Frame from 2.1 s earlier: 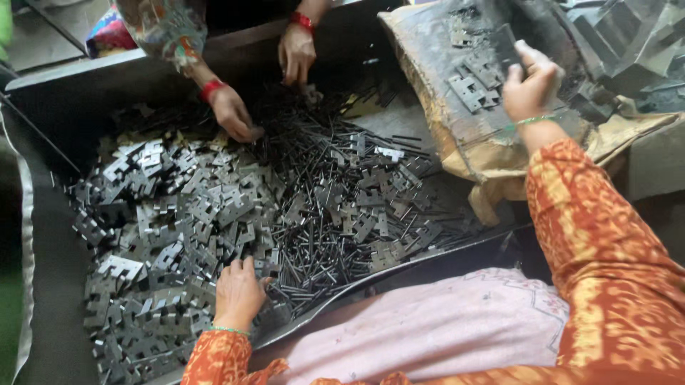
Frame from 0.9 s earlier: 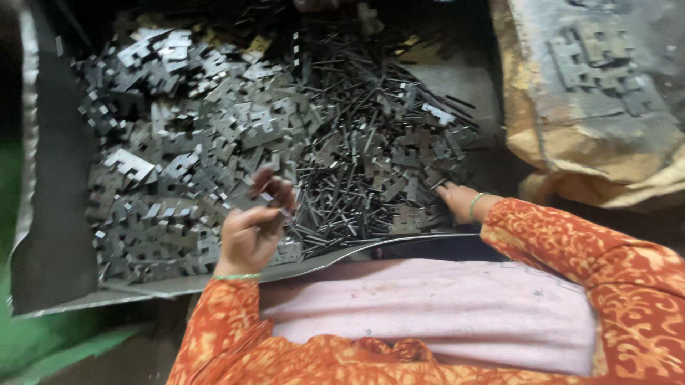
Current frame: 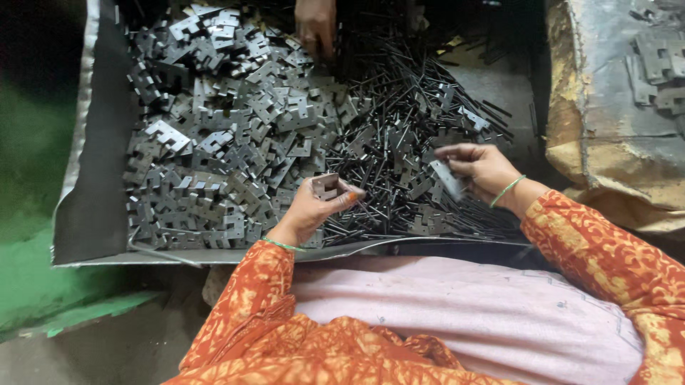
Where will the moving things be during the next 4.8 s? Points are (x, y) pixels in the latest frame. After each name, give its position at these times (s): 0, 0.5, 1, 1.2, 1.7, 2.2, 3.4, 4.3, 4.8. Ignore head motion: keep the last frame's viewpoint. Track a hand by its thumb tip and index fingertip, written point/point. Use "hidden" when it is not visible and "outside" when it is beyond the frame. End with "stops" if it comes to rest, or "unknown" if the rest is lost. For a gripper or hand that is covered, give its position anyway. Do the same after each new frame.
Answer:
notched steel hinge leaf: (326, 186) (354, 215) (409, 169) (559, 83) hidden hidden hidden hidden hidden
notched steel hinge leaf: (446, 179) (409, 168) (402, 152) (555, 76) hidden hidden hidden hidden hidden
notched steel hinge leaf: hidden hidden hidden hidden (310, 212) (338, 172) (313, 181) (395, 163) (629, 34)
notched steel hinge leaf: hidden hidden hidden hidden hidden hidden (428, 165) (411, 154) (629, 34)
left hand: (352, 197)/(350, 196) (356, 201)/(366, 190) (371, 225)/(369, 200) (303, 223)/(315, 217) (310, 210)/(305, 204) (318, 159)/(324, 158) (321, 160)/(322, 161) (390, 174)/(398, 163) (319, 198)/(300, 162)
right hand: (448, 165)/(437, 152) (410, 187)/(390, 160) (424, 167)/(411, 142) (565, 99)/(570, 67) (469, 176)/(461, 160) (434, 236)/(423, 204) (425, 173)/(416, 158) (427, 165)/(418, 136) (623, 54)/(641, 11)

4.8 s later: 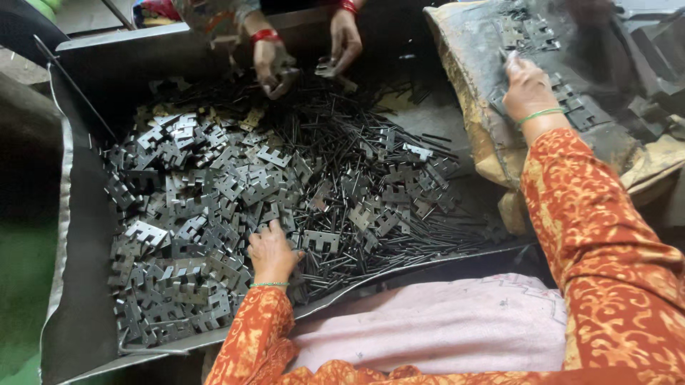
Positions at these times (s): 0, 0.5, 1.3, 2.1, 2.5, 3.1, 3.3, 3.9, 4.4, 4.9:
notched steel hinge leaf: hidden (294, 232) (342, 215) (355, 236) (386, 212) (538, 45) (536, 69) hidden hidden hidden
notched steel hinge leaf: hidden hidden (408, 192) (356, 226) (378, 202) (538, 45) (536, 69) hidden hidden hidden
notched steel hinge leaf: hidden hidden hidden hidden hidden hidden (316, 249) (265, 233) (337, 225) (330, 229)
notched steel hinge leaf: hidden hidden hidden hidden hidden hidden hidden hidden (379, 203) (403, 178)
left hand: (300, 256)/(275, 226) (297, 230)/(304, 207) (338, 227)/(336, 222) (338, 217)/(352, 207) (326, 250)/(329, 226) (318, 253)/(316, 252) (319, 251)/(316, 247) (279, 229)/(264, 208) (342, 226)/(333, 223) (335, 211)/(337, 203)
right hand: (513, 74)/(511, 42) (395, 236)/(384, 213) (418, 181)/(407, 191) (365, 225)/(349, 202) (393, 207)/(380, 191) (533, 68)/(535, 34) (542, 71)/(537, 61) (378, 230)/(352, 211) (390, 213)/(387, 200) (401, 178)/(396, 152)

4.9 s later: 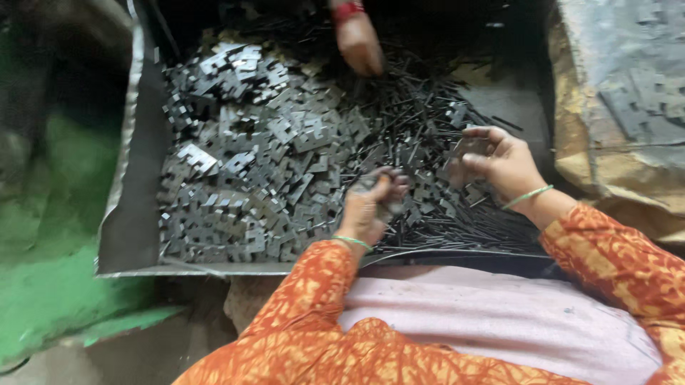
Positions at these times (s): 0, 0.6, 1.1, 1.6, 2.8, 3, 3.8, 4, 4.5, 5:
notched steel hinge leaf: (375, 195) (432, 188) outside hidden hidden hidden hidden hidden hidden hidden
notched steel hinge leaf: (467, 158) (425, 173) outside hidden hidden hidden hidden hidden hidden hidden
notched steel hinge leaf: hidden hidden hidden (359, 211) (371, 189) (382, 199) (318, 175) (359, 203) (489, 134) (608, 50)
notched steel hinge leaf: hidden hidden hidden hidden (431, 191) (420, 195) (448, 176) (419, 170) (490, 132) (608, 50)
left hand: (385, 178)/(388, 170) (367, 176)/(345, 160) (329, 188)/(314, 170) (359, 216)/(355, 210) (374, 191)/(370, 187) (375, 196)/(376, 195) (329, 169)/(333, 170) (360, 181)/(372, 175) (387, 244)/(388, 232) (321, 176)/(332, 178)
right hand: (466, 158)/(466, 129) (441, 182)/(430, 159) outside (497, 138)/(484, 130) (436, 199)/(433, 189) (429, 202)/(429, 194) (456, 179)/(442, 162) (420, 187)/(410, 162) (493, 146)/(488, 118) (603, 57)/(616, 24)

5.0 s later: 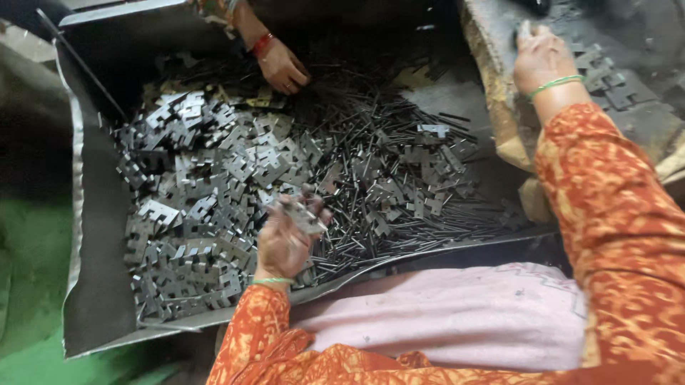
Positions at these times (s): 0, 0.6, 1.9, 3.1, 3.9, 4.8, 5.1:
notched steel hinge leaf: (303, 217) (359, 227) (389, 195) hidden hidden hidden hidden
notched steel hinge leaf: hidden hidden hidden (334, 229) (342, 221) (402, 166) (461, 104)
notched steel hinge leaf: hidden hidden hidden hidden (420, 163) (395, 156) (457, 96)
left hand: (280, 204)/(293, 203) (367, 229)/(350, 223) (310, 231)/(300, 212) (341, 230)/(334, 226) (345, 226)/(341, 218) (274, 245)/(278, 233) (273, 248)/(280, 235)
right hand: (521, 39)/(525, 7) (378, 195)/(378, 186) (397, 191)/(384, 177) (420, 214)/(414, 204) (436, 175)/(431, 160) (419, 177)/(408, 160) (476, 117)/(473, 93)

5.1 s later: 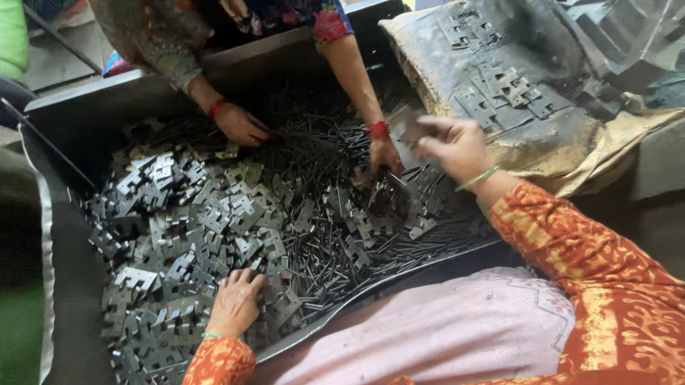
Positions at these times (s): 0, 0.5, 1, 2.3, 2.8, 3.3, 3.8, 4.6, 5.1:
notched steel hinge leaf: (410, 130) (537, 68) hidden hidden hidden hidden hidden hidden hidden
notched steel hinge leaf: (405, 124) (537, 68) hidden hidden hidden hidden hidden hidden hidden
notched steel hinge leaf: hidden (236, 271) (283, 243) (317, 252) (345, 212) (487, 52) hidden hidden hidden
notched steel hinge leaf: hidden hidden (364, 210) (324, 252) (337, 208) (487, 52) hidden hidden hidden
notched steel hinge leaf: hidden hidden hidden hidden hidden (279, 254) (248, 255) (308, 256) (316, 265)
notched steel hinge leaf: hidden hidden hidden hidden hidden hidden (369, 219) (392, 202) (338, 231)
left hand: (258, 295)/(263, 279) (224, 267)/(222, 256) (289, 254)/(290, 243) (298, 239)/(317, 237) (237, 306)/(201, 292) (279, 271)/(283, 262) (226, 243)/(239, 223) (316, 253)/(317, 255) (302, 244)/(317, 238)
right hand: (425, 140)/(418, 119) (543, 69)/(539, 66) (376, 214)/(361, 208) (344, 269)/(322, 257) (365, 211)/(354, 202) (487, 57)/(481, 46) (383, 237)/(380, 219) (390, 200)/(383, 196) (366, 247)/(347, 253)

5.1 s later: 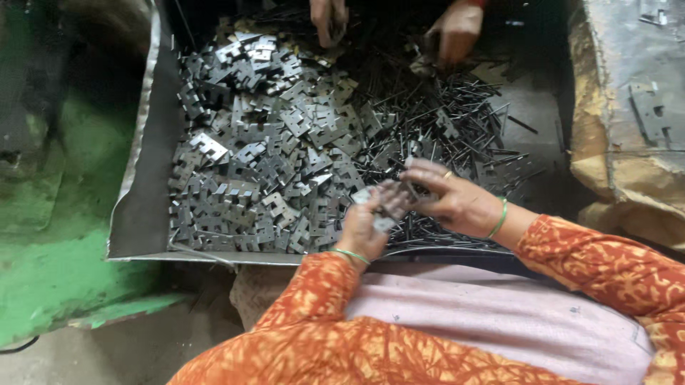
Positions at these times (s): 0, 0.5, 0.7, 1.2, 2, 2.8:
notched steel hinge leaf: (375, 207) (507, 105) (658, 50) hidden hidden hidden
notched steel hinge leaf: (415, 184) (507, 103) (658, 50) hidden hidden hidden
notched steel hinge leaf: hidden hidden (352, 185) (371, 179) (401, 204) (331, 178)
left hand: (370, 183)/(386, 183) (391, 181)/(376, 154) (354, 196)/(343, 170) (357, 169)/(364, 166) (405, 207)/(392, 199) (339, 173)/(345, 175)
right hand: (436, 211)/(416, 209) (511, 126)/(508, 105) (657, 69)/(654, 46) (484, 194)/(474, 176) (492, 221)/(476, 207) (454, 189)/(449, 174)

